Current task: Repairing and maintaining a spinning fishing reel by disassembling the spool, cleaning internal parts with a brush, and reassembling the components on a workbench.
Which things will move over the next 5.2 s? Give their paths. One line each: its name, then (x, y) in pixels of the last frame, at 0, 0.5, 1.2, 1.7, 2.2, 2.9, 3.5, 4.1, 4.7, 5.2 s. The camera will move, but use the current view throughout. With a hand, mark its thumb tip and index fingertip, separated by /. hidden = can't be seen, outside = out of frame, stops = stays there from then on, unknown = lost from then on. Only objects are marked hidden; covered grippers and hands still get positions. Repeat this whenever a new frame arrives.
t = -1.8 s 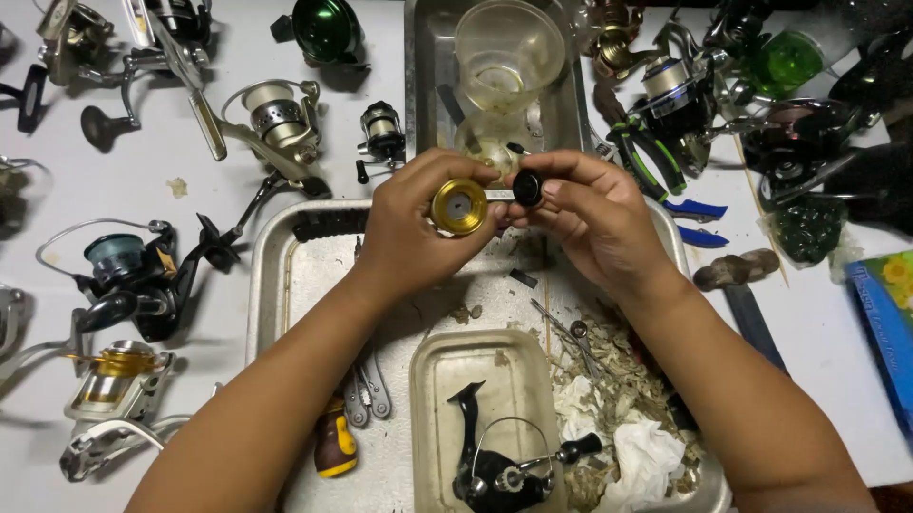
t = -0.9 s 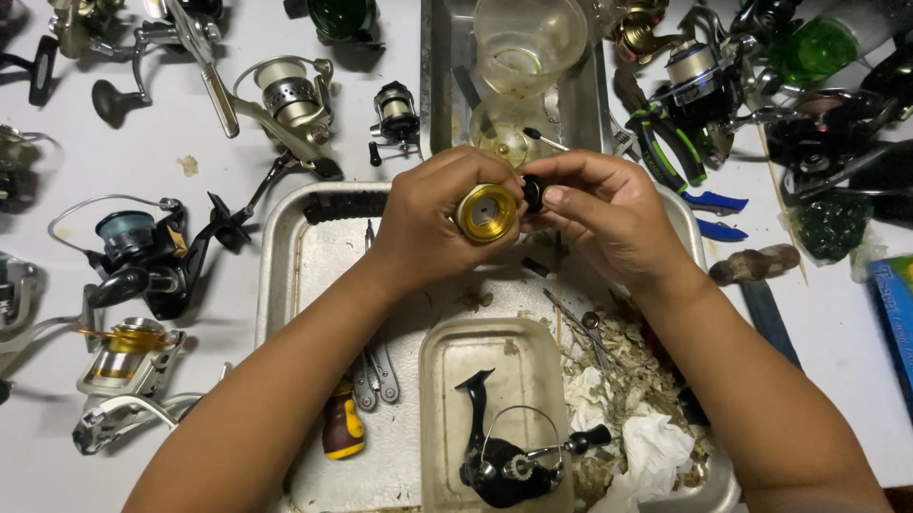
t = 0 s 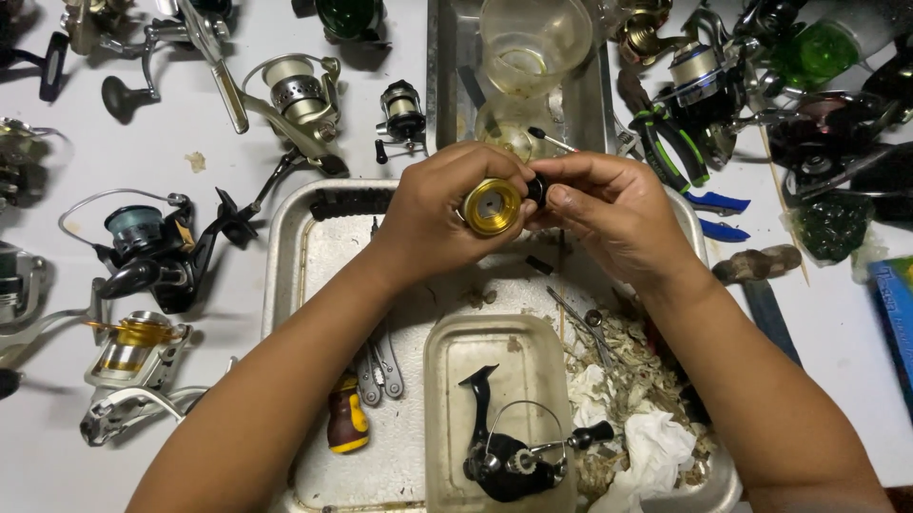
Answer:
gold reel spool: (491, 207) (493, 213) (492, 212) (489, 214) (481, 203) (487, 215) (464, 183) (455, 157) (490, 194) (489, 187)
left hand: (533, 209)/(522, 192) (539, 220)/(525, 198) (539, 221)/(520, 195) (541, 223)/(517, 197) (535, 212)/(515, 195) (541, 221)/(518, 200) (517, 190)/(505, 173) (502, 165)/(507, 132) (511, 164)/(549, 170) (492, 170)/(541, 156)
right hand: (550, 190)/(538, 163) (561, 180)/(541, 168) (551, 188)/(539, 173) (542, 207)/(542, 173) (527, 222)/(542, 193) (546, 214)/(549, 173) (567, 189)/(539, 171) (558, 186)/(536, 164) (535, 201)/(515, 183) (539, 215)/(532, 176)

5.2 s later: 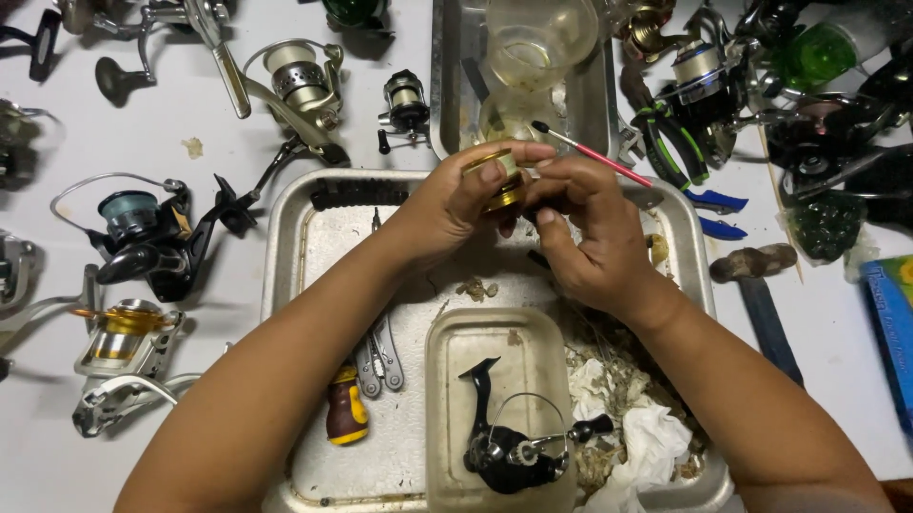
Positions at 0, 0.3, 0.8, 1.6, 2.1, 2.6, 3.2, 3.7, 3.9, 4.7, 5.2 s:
gold reel spool: (496, 180) (497, 181) (495, 163) (532, 176) (530, 177) (527, 176) (563, 169) (570, 174) (567, 174) (555, 174) (550, 175)
black drag knob: (545, 197) (550, 196) (558, 194) (582, 169) (581, 173) (577, 174) hidden hidden hidden hidden hidden
left hand: (503, 161)/(549, 149) (499, 163)/(551, 149) (521, 182)/(523, 137) (535, 214)/(527, 100) (532, 211)/(529, 101) (532, 211)/(525, 97) (493, 150)/(518, 128) (499, 158)/(534, 153) (508, 164)/(534, 142) (543, 207)/(548, 176) (543, 202)/(547, 172)
right hand: (546, 209)/(541, 169) (549, 204)/(553, 165) (577, 180)/(574, 149) (586, 147)/(570, 137) (580, 151)/(563, 141) (533, 198)/(536, 146) (594, 144)/(573, 162) (591, 140)/(552, 174) (590, 143)/(552, 173) (579, 139)/(548, 165) (573, 149)/(545, 172)

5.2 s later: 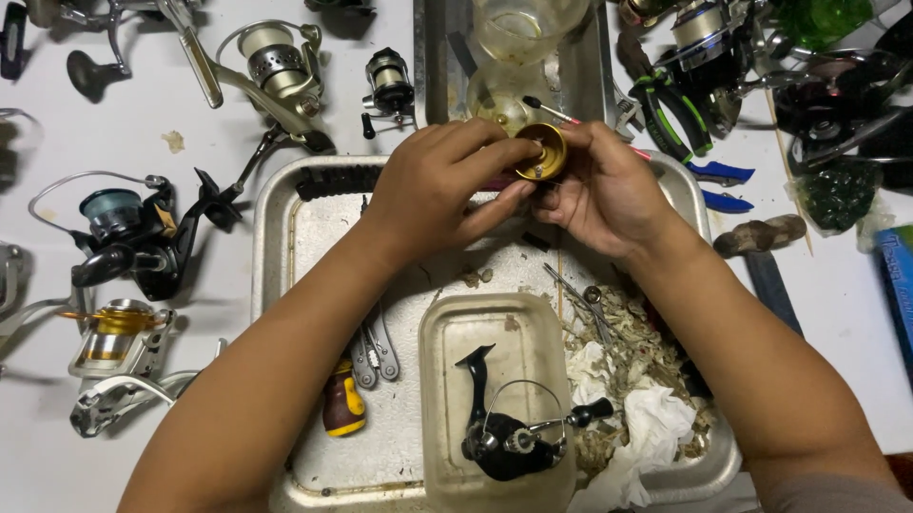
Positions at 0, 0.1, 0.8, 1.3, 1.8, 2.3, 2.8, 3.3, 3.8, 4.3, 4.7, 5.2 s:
gold reel spool: (539, 151) (539, 151) (539, 152) (538, 152) (538, 150) (537, 147) (537, 156) (540, 148) (547, 153) (545, 138) (563, 113) (610, 81)
black spinning reel body: (505, 445) (505, 445) (505, 445) (505, 445) (505, 445) (505, 445) (505, 445) (505, 445) (510, 441) (509, 356) (499, 207) (482, 211)
left hand: (531, 181)/(534, 148) (531, 181)/(534, 151) (532, 180)/(542, 151) (534, 181)/(538, 132) (530, 177)/(536, 131) (502, 151)/(509, 124) (558, 279)/(566, 204) outside/(506, 401) (522, 493)/(512, 427) (522, 389)/(521, 328) (504, 241)/(506, 168) (483, 239)/(479, 162)
right hand: (563, 122)/(534, 148) (561, 122)/(534, 149) (562, 120)/(535, 151) (562, 125)/(525, 144) (562, 119)/(529, 143) (563, 123)/(530, 141) (566, 137)/(542, 148) (578, 135)/(538, 143) (581, 126)/(543, 151) (579, 121)/(550, 139) (601, 96)/(585, 109) (647, 71)/(619, 83)

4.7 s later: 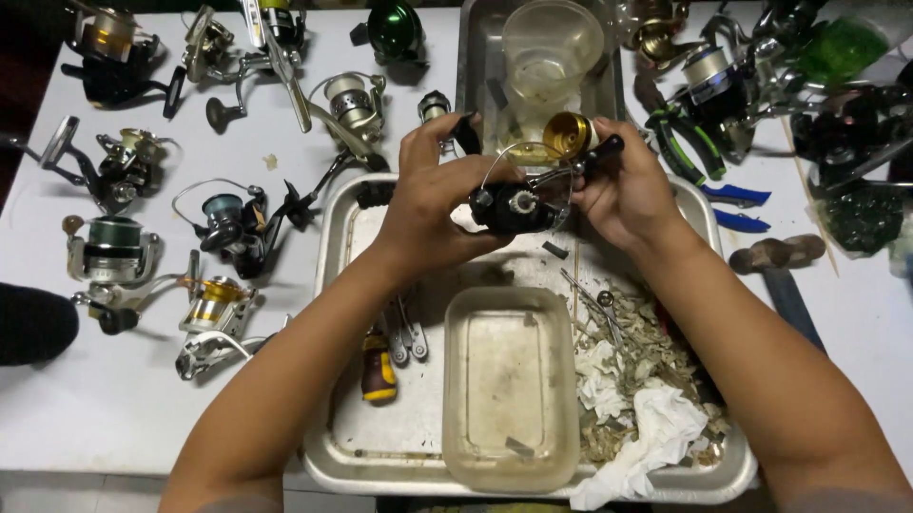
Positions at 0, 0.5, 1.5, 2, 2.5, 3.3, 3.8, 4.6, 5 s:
gold reel spool: (569, 135) (607, 109) (546, 171) (521, 199) (521, 200) (514, 204) (528, 211) (518, 207) (519, 206)
black drag knob: hidden hidden (586, 153) (557, 181) (564, 182) (555, 189) (558, 179) (564, 163) (558, 179)
black spinning reel body: (511, 208) (498, 213) (496, 218) (489, 220) (489, 219) (486, 219) (485, 222) (475, 220) (478, 218)
left hand: (514, 237)/(511, 172) (499, 237)/(492, 169) (491, 248)/(486, 184) (491, 247)/(489, 165) (491, 237)/(490, 163) (491, 233)/(488, 165) (496, 244)/(496, 171) (491, 253)/(489, 155) (495, 250)/(483, 144)
right hand: (600, 121)/(588, 133) (635, 100)/(615, 110) (568, 166)/(559, 143) (521, 204)/(523, 166) (522, 213)/(524, 171) (513, 227)/(517, 177) (523, 239)/(533, 184) (547, 181)/(551, 153) (565, 184)/(560, 169)

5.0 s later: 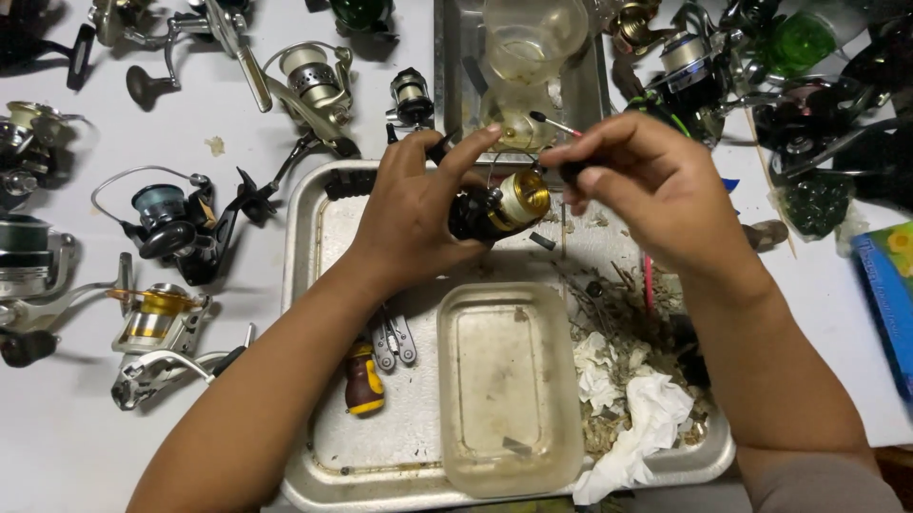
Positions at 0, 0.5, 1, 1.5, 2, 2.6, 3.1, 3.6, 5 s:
gold reel spool: (519, 200) (517, 204) (524, 212) (531, 215) (528, 214) (523, 208) stops
black drag knob: (573, 172) (581, 200) (586, 196) (592, 192) (598, 188) (553, 187) (543, 201) (541, 216) (544, 215)
left hand: (488, 246)/(487, 132) (479, 240)/(488, 133) (488, 242)/(496, 145) (490, 245)/(498, 151) (498, 244)/(501, 148) (480, 241)/(497, 142) (478, 247)/(496, 143) (476, 253)/(505, 149) (508, 271)/(506, 153)
right hand: (581, 178)/(575, 161) (543, 240)/(505, 177) (534, 201)/(589, 203) (560, 163)/(571, 180) (552, 191)/(549, 172) (558, 200)/(549, 171) (552, 226)/(546, 200) (543, 243)/(543, 206) (541, 238)/(546, 200)

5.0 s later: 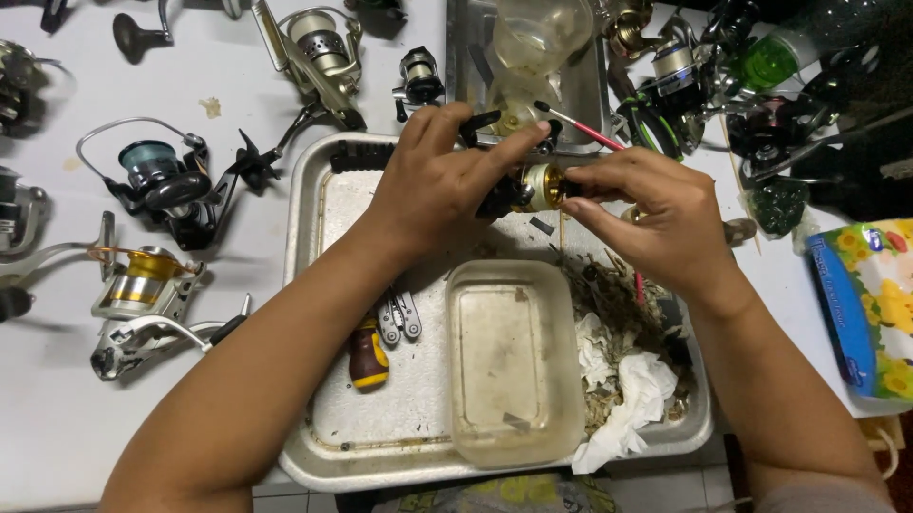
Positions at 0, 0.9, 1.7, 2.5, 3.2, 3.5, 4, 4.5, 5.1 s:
black drag knob: (568, 188) (569, 187) (556, 195) (548, 177) (546, 206) (543, 185) (545, 194) stops
left hand: (517, 249)/(532, 128) (523, 189)/(541, 133) (531, 232)/(539, 140) (459, 151)/(520, 115) (488, 152)/(547, 147) (486, 153)/(533, 132) (527, 226)/(537, 142) (481, 162)/(538, 147) (481, 151)/(538, 143)
right hand: (564, 211)/(571, 174) (578, 200)/(571, 185) (559, 214)/(561, 192) (564, 187)/(565, 170) (548, 187)/(557, 227) (581, 176)/(556, 167) (547, 184)/(551, 219) (553, 206)/(586, 193) (553, 206)/(589, 187)

